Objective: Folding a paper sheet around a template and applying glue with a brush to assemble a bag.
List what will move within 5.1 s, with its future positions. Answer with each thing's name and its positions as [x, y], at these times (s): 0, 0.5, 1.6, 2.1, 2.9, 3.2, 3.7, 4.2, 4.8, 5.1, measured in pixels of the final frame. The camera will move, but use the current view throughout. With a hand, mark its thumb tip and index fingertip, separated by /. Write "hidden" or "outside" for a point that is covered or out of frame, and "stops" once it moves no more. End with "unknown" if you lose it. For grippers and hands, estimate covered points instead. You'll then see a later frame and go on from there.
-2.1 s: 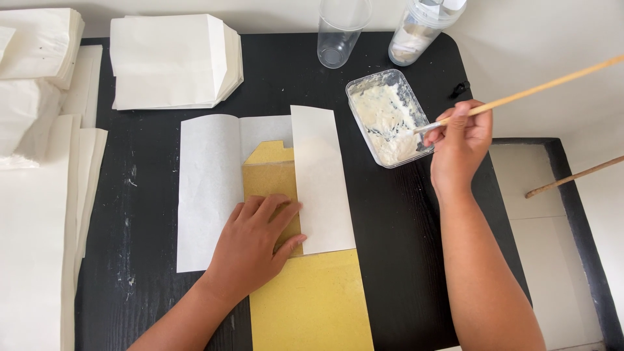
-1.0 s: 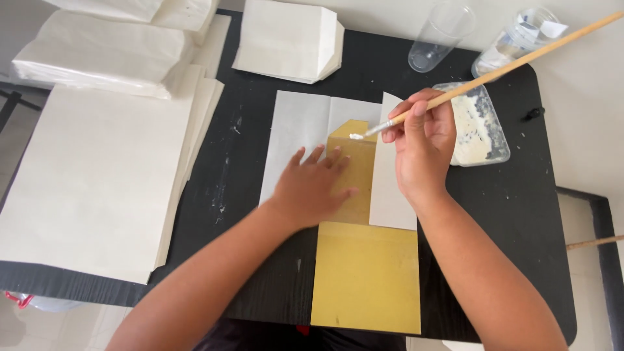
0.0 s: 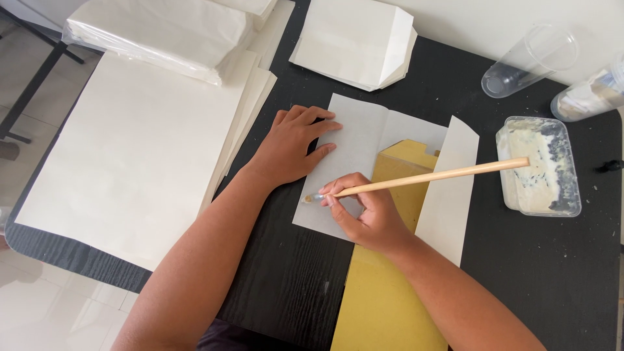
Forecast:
long wooden glue brush: [414, 179] [399, 188] [415, 189] [408, 190] [439, 158] [500, 144] [388, 81] [365, 102] [393, 89] [361, 103]
left hand: [332, 147]/[336, 130] [332, 147]/[336, 130] [332, 147]/[336, 131] [331, 147]/[335, 131] [334, 148]/[337, 131] [361, 191]/[359, 152] [397, 298]/[412, 236] [399, 297]/[408, 233] [397, 300]/[402, 222] [396, 298]/[400, 222]
right hand: [329, 201]/[333, 198] [322, 213]/[324, 211] [332, 196]/[334, 193] [327, 205]/[326, 205] [349, 193]/[351, 186] [424, 151]/[436, 147] [333, 140]/[345, 137] [314, 159]/[328, 155] [322, 146]/[335, 147] [309, 168]/[323, 165]

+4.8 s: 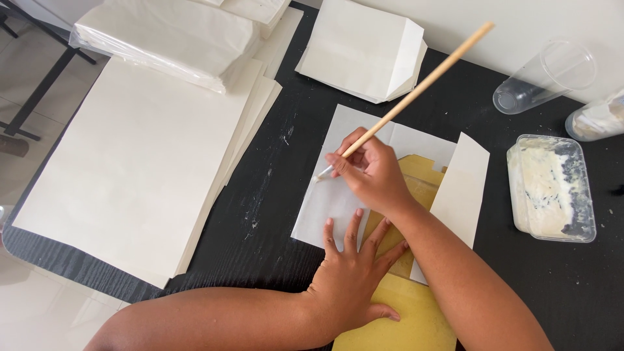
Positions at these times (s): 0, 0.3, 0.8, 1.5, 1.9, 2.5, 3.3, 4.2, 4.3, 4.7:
long wooden glue brush: [403, 103] [368, 117] [435, 130] [432, 133] [409, 106] [424, 108] [440, 132] [441, 112] [426, 113] [450, 135]
left hand: [400, 320]/[407, 240] [399, 318]/[406, 239] [401, 301]/[392, 221] [403, 292]/[392, 215] stops
right hand: [327, 160]/[340, 160] [312, 182]/[327, 179] [340, 159]/[348, 152] [339, 153]/[341, 152] [335, 158]/[345, 156] [341, 148]/[351, 149] [347, 155]/[353, 155] [346, 142]/[355, 145] [340, 153]/[349, 153] [360, 136]/[366, 137]

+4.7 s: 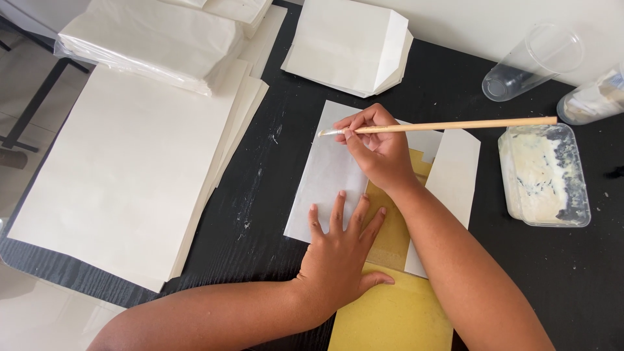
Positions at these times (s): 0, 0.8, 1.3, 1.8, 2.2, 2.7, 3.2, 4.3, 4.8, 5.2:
long wooden glue brush: [435, 126] [417, 150] [421, 158] [425, 159] [412, 195] [437, 78] [420, 91] [426, 97] [424, 141] [453, 126]
left hand: [393, 282]/[382, 210] [394, 282]/[382, 209] [394, 282]/[382, 209] [394, 282]/[383, 209] [392, 278]/[373, 211] [393, 282]/[382, 210] [395, 284]/[384, 209] [394, 258]/[381, 191] [392, 257]/[382, 190] [389, 257]/[380, 191]
right hand: [345, 131]/[352, 132] [339, 146]/[346, 147] [338, 148]/[347, 153] [349, 133]/[353, 135] [318, 160]/[324, 161] [344, 93]/[349, 98] [338, 115]/[346, 111] [341, 120]/[346, 120] [332, 132]/[333, 128] [323, 145]/[325, 131]

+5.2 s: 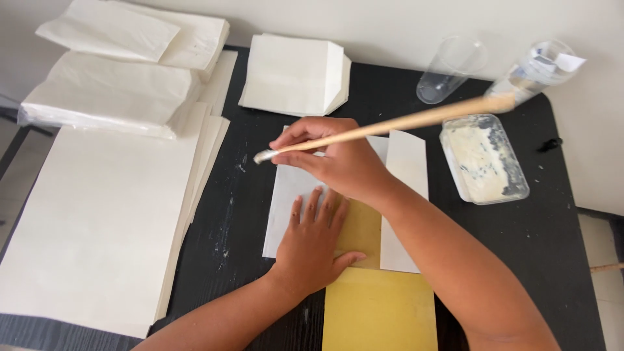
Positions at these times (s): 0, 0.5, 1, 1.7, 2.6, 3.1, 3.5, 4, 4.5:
long wooden glue brush: [380, 128] outside [586, 133] [566, 130] [559, 132] outside [572, 184] [366, 66] [345, 73]
left hand: [364, 255]/[345, 197] [367, 249]/[351, 202] [362, 245]/[362, 212] [359, 242]/[364, 207] [362, 250]/[375, 206] [364, 253]/[375, 208] [367, 251]/[370, 205] [366, 253]/[362, 202] [365, 251]/[357, 198]
right hand: [277, 162]/[278, 150] [529, 154]/[547, 152] [502, 159]/[502, 169] [508, 165]/[493, 177] [511, 159]/[498, 170] [549, 165]/[528, 168] [478, 168]/[459, 176] [302, 119]/[307, 115] [292, 133]/[296, 126]

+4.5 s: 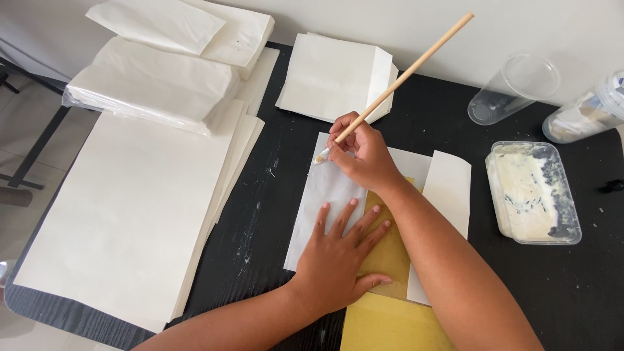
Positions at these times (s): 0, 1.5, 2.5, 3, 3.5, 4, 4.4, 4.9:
long wooden glue brush: [394, 87] [393, 96] [406, 103] [409, 98] [412, 84] [415, 98] [393, 91] [419, 117]
right hand: [327, 144]/[332, 138] [328, 142]/[330, 143] [331, 144]/[336, 144] [333, 137]/[333, 136] [340, 120]/[346, 126] [337, 123]/[343, 126] [330, 134]/[339, 139] [338, 126]/[340, 127]

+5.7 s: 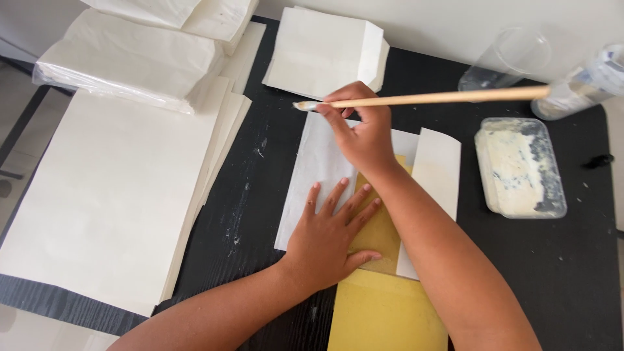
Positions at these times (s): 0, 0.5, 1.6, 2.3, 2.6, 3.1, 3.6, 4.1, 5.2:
long wooden glue brush: [421, 98] [399, 172] [528, 137] [544, 180] stops
creased white paper sheet: [339, 173] [339, 173] [339, 173] [339, 173] [339, 173] [339, 173] [339, 173] [335, 189] [358, 210]
left hand: [381, 256]/[381, 199] [384, 259]/[377, 204] [381, 241]/[386, 218] [373, 255]/[381, 219] [375, 251]/[382, 218] [365, 151]/[355, 119] [373, 128]/[360, 117] [373, 125]/[363, 116] [366, 289]/[324, 197]
right hand: [318, 103]/[323, 104] [412, 115]/[398, 68] [514, 146]/[529, 133] [413, 197]/[431, 166] stops

